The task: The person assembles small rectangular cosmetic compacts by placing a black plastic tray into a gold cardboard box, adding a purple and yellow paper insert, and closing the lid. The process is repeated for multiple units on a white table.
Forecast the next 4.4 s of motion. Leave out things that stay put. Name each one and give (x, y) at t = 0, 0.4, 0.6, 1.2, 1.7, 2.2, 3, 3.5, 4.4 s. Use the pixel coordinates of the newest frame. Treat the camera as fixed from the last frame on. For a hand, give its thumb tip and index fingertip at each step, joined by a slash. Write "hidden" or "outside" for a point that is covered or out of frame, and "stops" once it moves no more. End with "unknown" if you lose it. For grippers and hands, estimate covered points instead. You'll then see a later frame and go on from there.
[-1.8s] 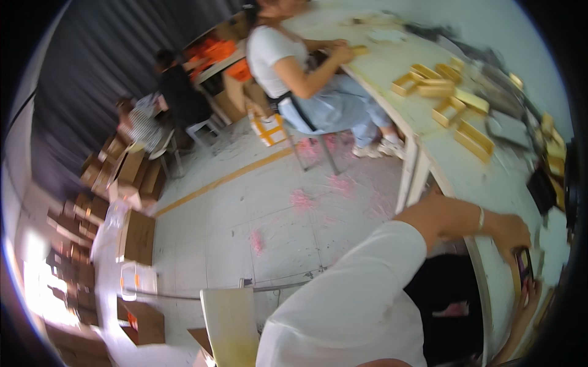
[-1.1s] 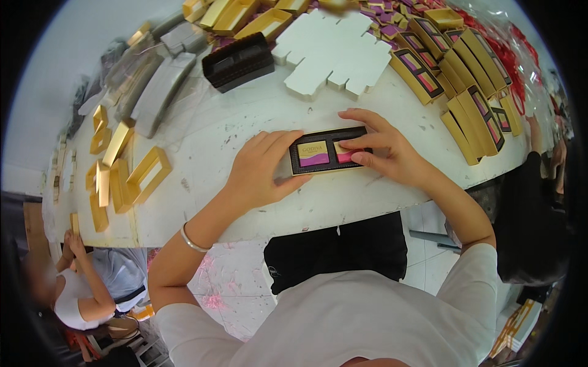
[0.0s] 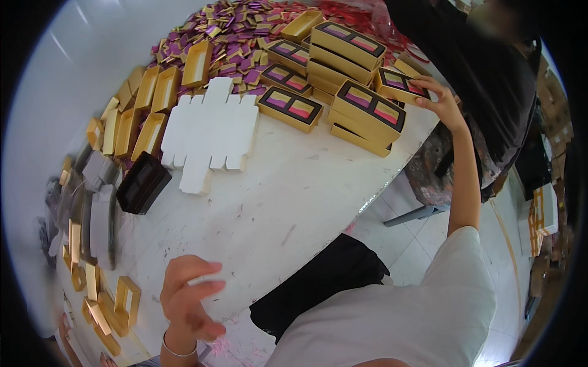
gold cardboard box: (150, 136) (150, 136) (150, 136) (150, 136) (136, 98) (210, 227) (221, 236) (222, 236) (227, 239)
black plastic tray: hidden hidden hidden hidden hidden hidden (258, 214) (233, 229) (233, 236)
stack of black plastic trays: (143, 183) (143, 183) (143, 183) (140, 189) (132, 194) (133, 193) (142, 186) stops
right hand: (417, 102)/(413, 83) (426, 84)/(428, 62) (429, 76)/(432, 55) (211, 155)/(195, 151) (163, 109)/(161, 111) (160, 178)/(149, 171) (244, 184)/(252, 185) (272, 233)/(236, 219) (288, 256)/(254, 228)

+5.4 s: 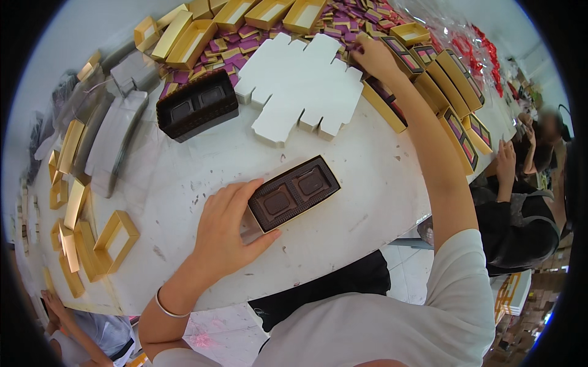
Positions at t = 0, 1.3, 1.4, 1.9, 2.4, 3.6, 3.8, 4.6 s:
gold cardboard box: (293, 195) (290, 200) (284, 201) (299, 198) (297, 197) (297, 197) (296, 198) (311, 194)
black plastic tray: (294, 193) (289, 198) (284, 199) (299, 195) (298, 193) (297, 195) (296, 196) (318, 188)
purple and gold square insert: hidden (275, 202) (272, 206) (282, 205) (280, 201) (283, 203) (282, 204) (311, 190)
pink and gold square insert: hidden hidden hidden hidden hidden (314, 190) (313, 193) (330, 183)
left hand: (273, 232)/(260, 181) (279, 230)/(266, 178) (276, 230)/(262, 179) (280, 244)/(261, 185) (278, 242)/(264, 189) (275, 232)/(267, 182) (274, 233)/(264, 183) (260, 245)/(245, 201)
right hand: (355, 49)/(356, 44) (289, 210)/(293, 211) (284, 201)/(287, 202) (347, 20)/(347, 16) (349, 8)/(345, 5) (316, 196)/(305, 182) (321, 204)/(308, 186) (316, 218)/(313, 204)

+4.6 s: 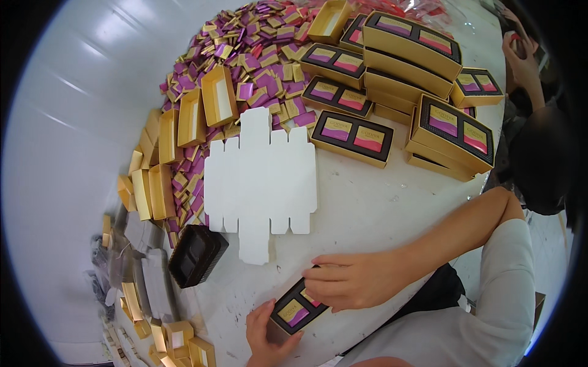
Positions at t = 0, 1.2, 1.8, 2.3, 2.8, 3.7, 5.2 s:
gold cardboard box: (303, 305) hidden hidden hidden (348, 122) stops
black plastic tray: (303, 304) hidden hidden hidden (349, 116) stops
purple and gold square insert: (293, 313) hidden hidden hidden (332, 109) stops
pink and gold square insert: (311, 297) hidden hidden hidden (367, 124) stops
gold cardboard box: (201, 353) (201, 353) (201, 353) (281, 327) (276, 321) stops
black plastic tray: hidden hidden hidden hidden (195, 240) (87, 282) (228, 318)
left hand: (301, 328)/(273, 302) (308, 314)/(296, 299) (221, 366)/(191, 362) (294, 344)/(259, 332) outside/(216, 360) unknown
right hand: (335, 298)/(324, 291) (367, 237)/(356, 235) (367, 244)/(358, 244) (362, 251)/(338, 247) (218, 226)/(217, 223) (132, 284)/(136, 254) (244, 315)/(213, 299)

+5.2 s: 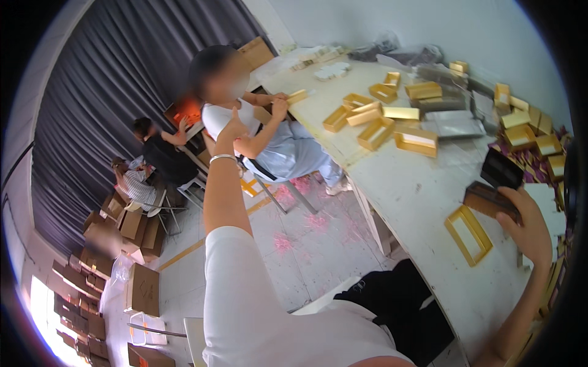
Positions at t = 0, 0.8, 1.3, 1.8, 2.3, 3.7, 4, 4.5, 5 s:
gold cardboard box: (469, 235) (469, 235) (469, 235) (478, 243) (487, 242) (470, 266) (466, 262) (467, 261) (472, 276)
black plastic tray: (492, 202) (496, 207) (464, 221) (477, 242) (485, 245) (466, 267) (463, 264) (464, 265) (467, 280)
left hand: (248, 133)/(235, 110) (283, 103)/(279, 81) (432, 238)/(467, 209) (455, 253)/(489, 222) (459, 251)/(488, 226) (438, 265)/(470, 243) (428, 280)/(468, 253) (437, 272)/(460, 260) (440, 271)/(470, 249)
right hand: (502, 217)/(505, 193) (498, 224)/(503, 199) (489, 236)/(484, 224) (475, 272)/(487, 242) (486, 279)/(493, 249) (485, 270)/(489, 266) (453, 283)/(477, 252) (474, 280)/(481, 259) unknown

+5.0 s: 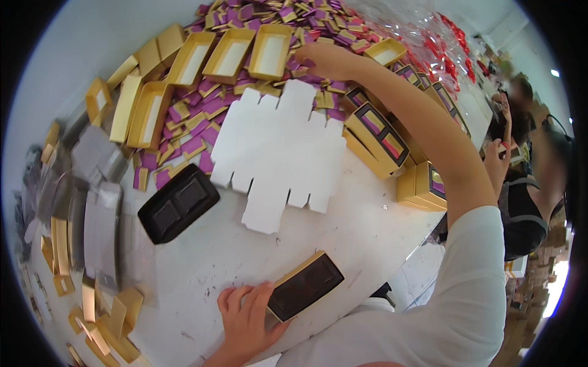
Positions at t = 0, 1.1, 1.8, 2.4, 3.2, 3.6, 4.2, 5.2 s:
gold cardboard box: (304, 285) (286, 274) (285, 275) (289, 276) (288, 271) (287, 270) (283, 275) (442, 175)
black plastic tray: (306, 287) (291, 264) (287, 268) (289, 272) (288, 267) (287, 268) (284, 274) (449, 173)
purple and gold square insert: hidden hidden (271, 281) (274, 286) (275, 279) (275, 280) (273, 287) (444, 168)
pink and gold square insert: hidden hidden hidden hidden (308, 277) (306, 261) (293, 263) (457, 181)
left hand: (287, 317)/(270, 288) (277, 296)/(255, 269) (280, 297)/(255, 268) (279, 300)/(257, 272) (277, 296)/(258, 267) (276, 297)/(257, 268) (272, 299)/(252, 272) (204, 275)/(153, 237)
right hand: (304, 71)/(300, 65) (300, 108)/(280, 93) (282, 277)/(277, 276) (269, 78)/(270, 70) (332, 266)/(313, 278) (324, 264)/(308, 268) (299, 264)/(297, 260) (395, 247)/(410, 230)

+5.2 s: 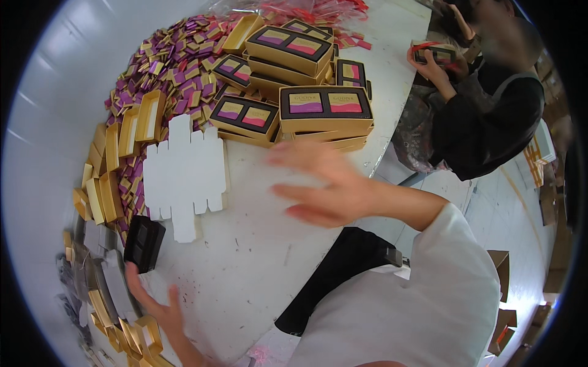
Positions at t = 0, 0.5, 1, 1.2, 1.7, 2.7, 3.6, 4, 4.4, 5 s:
gold cardboard box: (151, 116) (151, 116) (151, 116) (151, 116) (154, 110) (243, 270) (243, 270) (243, 270) (251, 238) (251, 253)
black plastic tray: hidden hidden hidden hidden hidden hidden (193, 278) (372, 53) (252, 236) (249, 250)
purple and gold square insert: hidden hidden hidden hidden (178, 172) (201, 182) stops
stack of black plastic trays: (143, 243) (154, 252) (142, 263) (131, 263) (128, 260) (135, 263) stops
left hand: (173, 283)/(132, 266) (162, 272)/(132, 251) (160, 276)/(125, 266) (139, 270)/(110, 261) (169, 130)/(153, 129) (148, 283)/(126, 278) (165, 303)/(171, 296) (242, 298)/(207, 249) (258, 267)/(219, 234) (256, 271)/(226, 242)
right hand: (290, 212)/(281, 192) (196, 137)/(193, 133) (197, 106)/(198, 102) (207, 103)/(207, 100) (192, 181)/(176, 164) (214, 183)/(198, 176) (229, 277)/(184, 286) (412, 77)/(368, 52) (271, 242)/(248, 229) (283, 237)/(250, 240)

